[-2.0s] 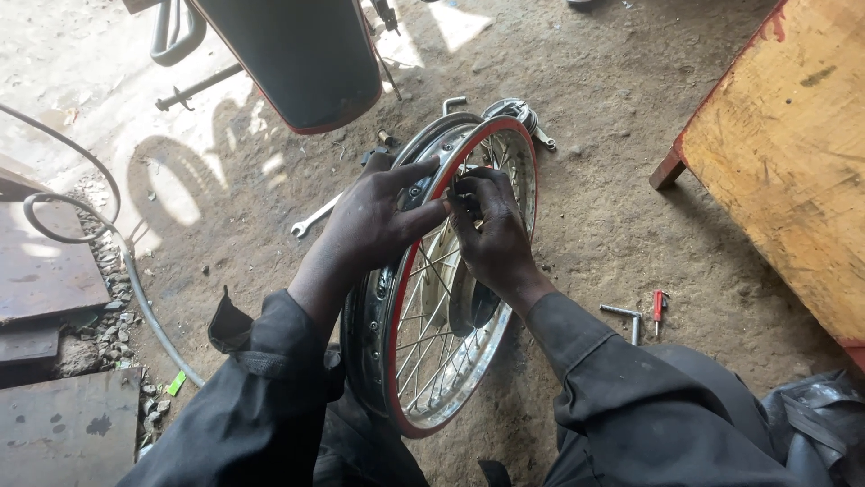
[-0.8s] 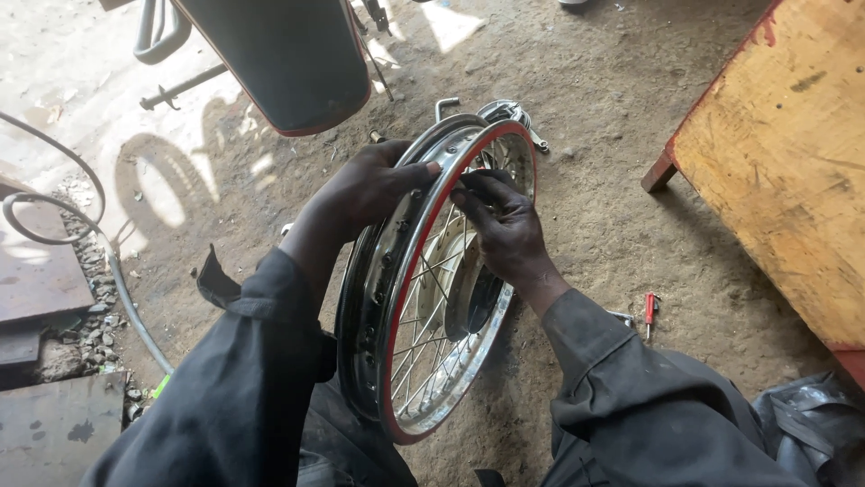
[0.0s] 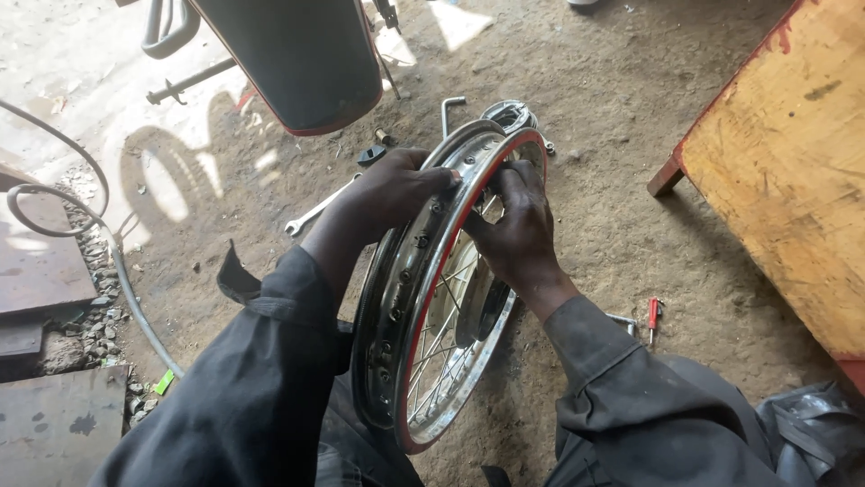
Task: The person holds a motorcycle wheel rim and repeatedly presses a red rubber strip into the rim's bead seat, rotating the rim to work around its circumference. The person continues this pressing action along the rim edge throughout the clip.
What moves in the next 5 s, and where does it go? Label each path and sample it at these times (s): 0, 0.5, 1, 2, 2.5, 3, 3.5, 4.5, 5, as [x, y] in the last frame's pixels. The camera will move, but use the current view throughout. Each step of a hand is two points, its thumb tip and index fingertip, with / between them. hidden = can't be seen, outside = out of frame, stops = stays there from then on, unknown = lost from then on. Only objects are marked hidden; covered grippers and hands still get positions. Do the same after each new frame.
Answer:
chrome spoked motorcycle wheel with red strip: [445, 284] [445, 290] [443, 296] [451, 299] [445, 299] [444, 299] [445, 301] [489, 245] [488, 244]
left hand: [460, 181]/[459, 181] [461, 195]/[457, 187] [461, 201]/[458, 193] [462, 199]/[462, 196] [458, 190]/[452, 175] [456, 193]/[453, 180] [474, 207]/[463, 189] [472, 185]/[469, 194] [503, 176]/[498, 167]
right hand: [457, 207]/[483, 197] [474, 213]/[474, 204] [452, 232]/[462, 216] [484, 236]/[478, 191] [455, 239]/[470, 196] [467, 246]/[472, 210] [473, 229]/[483, 217] [502, 227]/[497, 209] [552, 187]/[555, 184]

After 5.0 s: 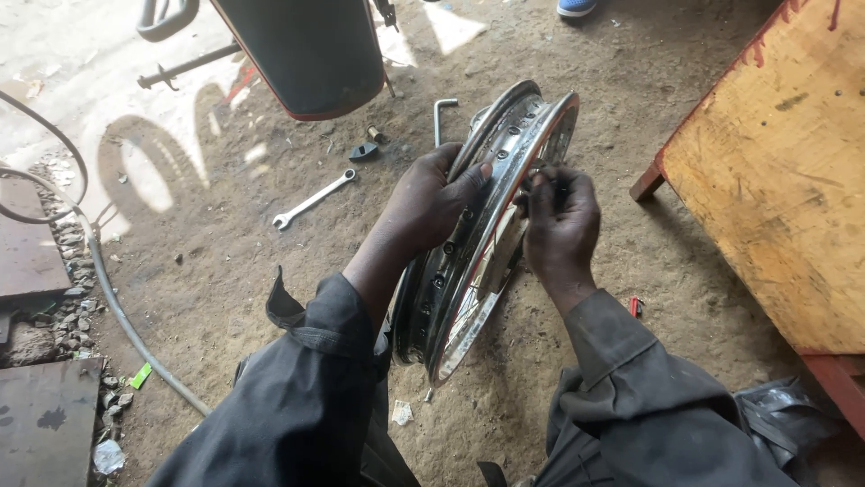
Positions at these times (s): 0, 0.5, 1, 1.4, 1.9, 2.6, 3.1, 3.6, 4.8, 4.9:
left hand: [495, 166]/[490, 158] [491, 153]/[483, 156] [506, 139]/[496, 144] [510, 136]/[499, 141] [506, 133]/[495, 142] [507, 139]/[498, 149] [501, 152]/[490, 155] [489, 155]/[478, 159] stops
right hand: [540, 181]/[544, 178] [474, 210]/[490, 206] [494, 196]/[507, 199] [491, 186]/[508, 193] [503, 185]/[525, 173] [498, 195]/[503, 197] [504, 198]/[503, 191] [465, 208]/[464, 185] [484, 188]/[494, 189] [483, 205]/[486, 198]

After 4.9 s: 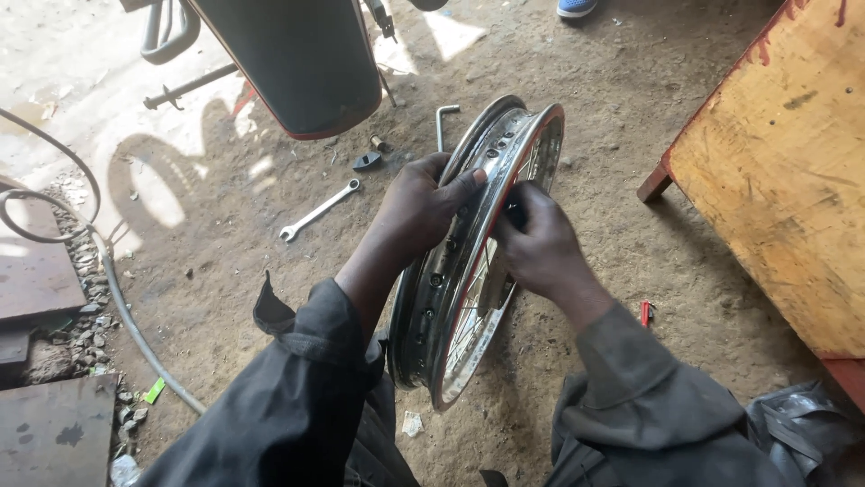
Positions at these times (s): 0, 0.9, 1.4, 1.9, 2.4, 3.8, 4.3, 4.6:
chrome spoked motorcycle wheel with red strip: [472, 252] [466, 260] [463, 260] [464, 264] [461, 265] [462, 278] stops
left hand: [490, 171]/[479, 169] [473, 164]/[460, 146] [473, 161]/[459, 186] [477, 156]/[448, 188] [470, 167]/[460, 170] [502, 174]/[496, 157] [500, 177]/[501, 156] [503, 172]/[493, 152]
right hand: [482, 220]/[486, 212] [479, 198]/[479, 194] [479, 183]/[468, 185] [480, 188]/[464, 199] [494, 187]/[500, 179] [488, 204]/[488, 192] [476, 196]/[485, 204] [492, 202]/[486, 200]

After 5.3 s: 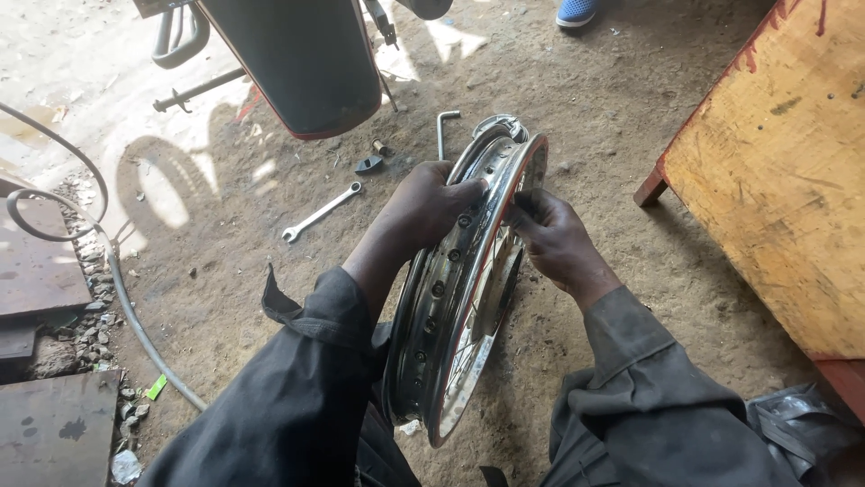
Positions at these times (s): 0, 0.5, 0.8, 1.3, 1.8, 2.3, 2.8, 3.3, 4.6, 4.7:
chrome spoked motorcycle wheel with red strip: [458, 281] [469, 298] [493, 251] [520, 233] [505, 228] [495, 226] [487, 229] [490, 232] [467, 247] [466, 246]
left hand: [488, 187]/[478, 192] [498, 247]/[484, 251] [492, 224]/[473, 235] [538, 151]/[519, 171] [519, 148]/[497, 153] [506, 143]/[494, 155] [496, 146]/[484, 162] [504, 155]/[491, 168] [465, 165]/[457, 170] [459, 162]/[453, 169]
right hand: [500, 204]/[502, 204] [492, 205]/[491, 213] [510, 216]/[508, 222] [532, 216]/[541, 208] [531, 193]/[524, 181] [517, 177]/[501, 178] [500, 171]/[491, 179] [498, 187]/[511, 198] [473, 202]/[460, 197] [471, 204]/[460, 194]

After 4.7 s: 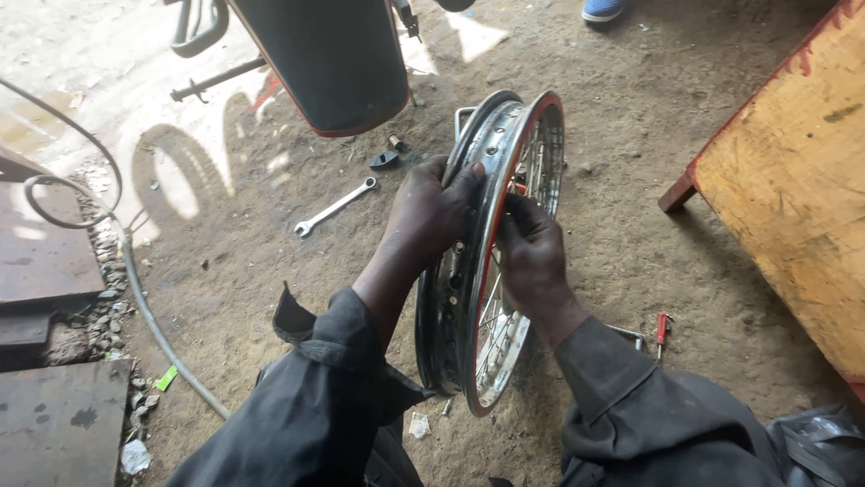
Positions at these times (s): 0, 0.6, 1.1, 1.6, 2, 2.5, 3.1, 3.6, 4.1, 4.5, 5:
chrome spoked motorcycle wheel with red strip: [489, 250] [493, 251] [494, 253] [505, 253] [492, 257] [494, 261] [490, 267] [492, 266] [502, 266] [495, 273] [491, 272]
left hand: [487, 163]/[478, 170] [487, 159]/[468, 183] [501, 165]/[488, 177] [528, 167]/[512, 169] [501, 163]/[488, 179] [509, 166]/[497, 172] [510, 184]/[497, 161] [511, 172]/[493, 157] [541, 174]/[515, 151] [533, 194]/[510, 171] [531, 194]/[510, 166]
right hand: [495, 206]/[484, 196] [501, 193]/[485, 205] [491, 208]/[500, 202] [502, 204]/[506, 202] [507, 208]/[519, 193] [520, 195]/[514, 185] [506, 209]/[507, 194] [499, 212]/[518, 181] [509, 212]/[531, 199] [516, 233]/[533, 198] [504, 222]/[511, 203]

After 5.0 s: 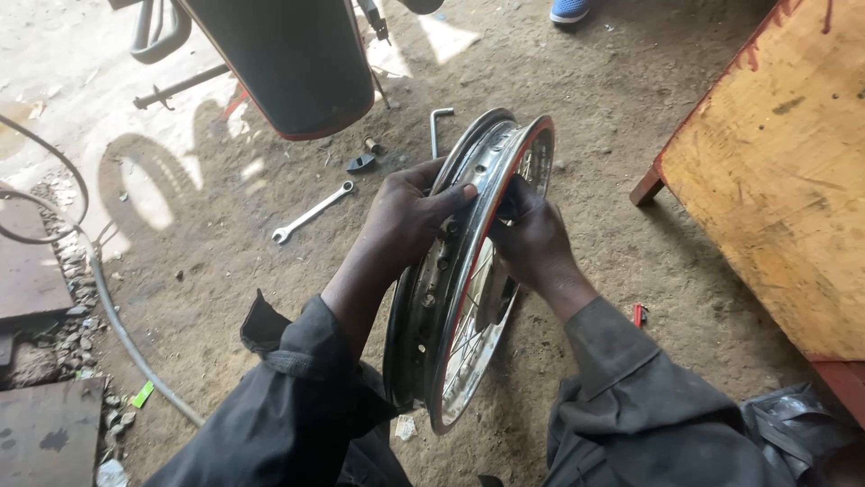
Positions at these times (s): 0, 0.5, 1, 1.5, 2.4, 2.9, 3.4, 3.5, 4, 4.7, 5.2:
chrome spoked motorcycle wheel with red strip: [464, 269] [470, 270] [471, 268] [461, 271] [495, 247] [492, 234] [490, 224] [490, 224] [487, 223] [483, 229] [483, 236]
left hand: [497, 190]/[477, 163] [500, 204]/[480, 170] [501, 187]/[477, 159] [488, 196]/[466, 165] [468, 248]/[455, 257] [499, 172]/[481, 179] [504, 158]/[487, 158] [506, 160]/[491, 159] [499, 160]/[482, 164] [488, 164]/[473, 170] [488, 180]/[469, 162]
right hand: [475, 219]/[481, 200] [474, 214]/[472, 202] [489, 207]/[494, 196] [502, 207]/[497, 187] [495, 231]/[488, 228] [507, 211]/[490, 210] [505, 193]/[492, 188] [506, 189]/[494, 185] [500, 177]/[483, 193] [476, 211]/[489, 201] [495, 213]/[495, 211]

